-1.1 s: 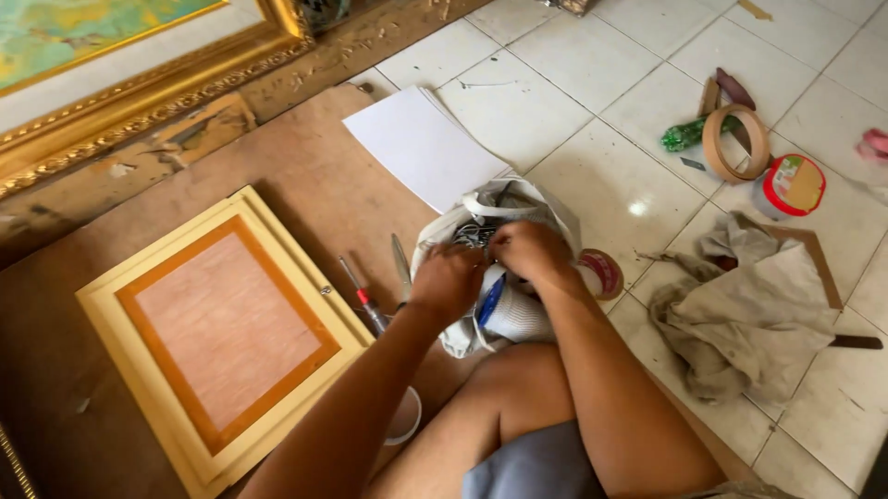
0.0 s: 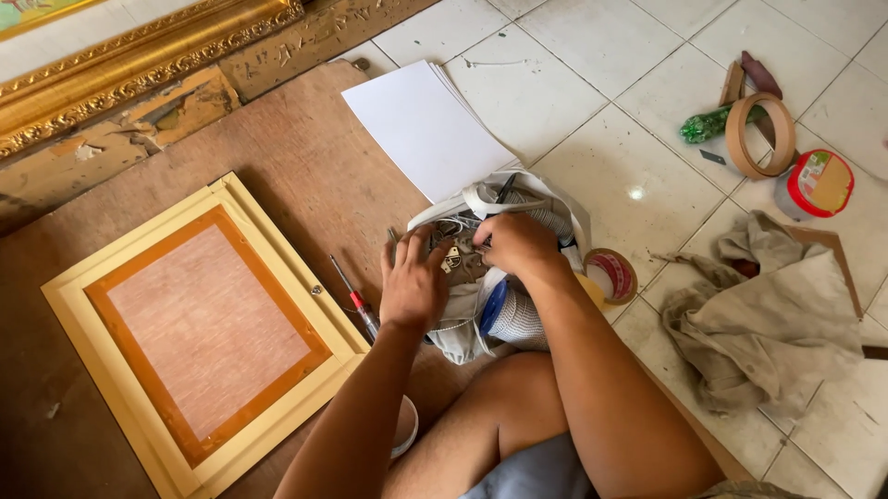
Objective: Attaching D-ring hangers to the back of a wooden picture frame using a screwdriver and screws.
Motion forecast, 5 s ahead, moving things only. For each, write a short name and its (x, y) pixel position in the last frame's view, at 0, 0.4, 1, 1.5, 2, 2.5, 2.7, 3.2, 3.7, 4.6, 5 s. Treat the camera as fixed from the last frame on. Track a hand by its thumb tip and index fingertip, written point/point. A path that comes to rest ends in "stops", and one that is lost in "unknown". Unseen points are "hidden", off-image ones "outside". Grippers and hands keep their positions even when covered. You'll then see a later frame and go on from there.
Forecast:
white cloth tool bag: (497, 263) (497, 266) (494, 264) (495, 263) (493, 262) (494, 264) (492, 264) (491, 265) (494, 263) (512, 284) (512, 284)
left hand: (437, 268)/(451, 247) (440, 264)/(447, 245) (435, 265)/(423, 252) (407, 251)/(416, 239) (428, 256)/(413, 233) (415, 256)/(415, 235) (410, 253)/(416, 234) (421, 259)/(427, 230) (423, 258)/(424, 226) outside/(312, 459) (216, 454)/(240, 385)
right hand: (490, 258)/(478, 249) (481, 250)/(471, 246) (462, 264)/(451, 259) (462, 267)/(453, 265) (445, 262)/(449, 260) (457, 267)/(454, 262) (452, 239)/(454, 241) (448, 255)/(446, 255) (445, 258)/(450, 250) (458, 288)/(489, 275) (481, 262)/(482, 255)

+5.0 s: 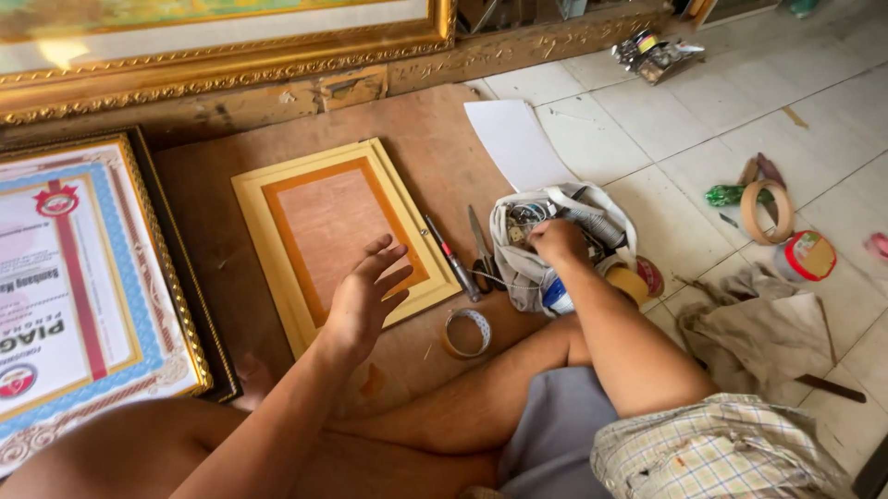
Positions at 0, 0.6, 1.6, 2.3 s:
small metal D-ring hanger: hidden hidden (393, 265) (339, 243)
left hand: (390, 252)/(387, 238) (374, 247)/(381, 232) (390, 274)/(390, 266) (339, 250)/(352, 228)
right hand: (530, 240)/(530, 238) (517, 235)/(531, 245) (410, 238)/(378, 236) (398, 242)/(389, 211)

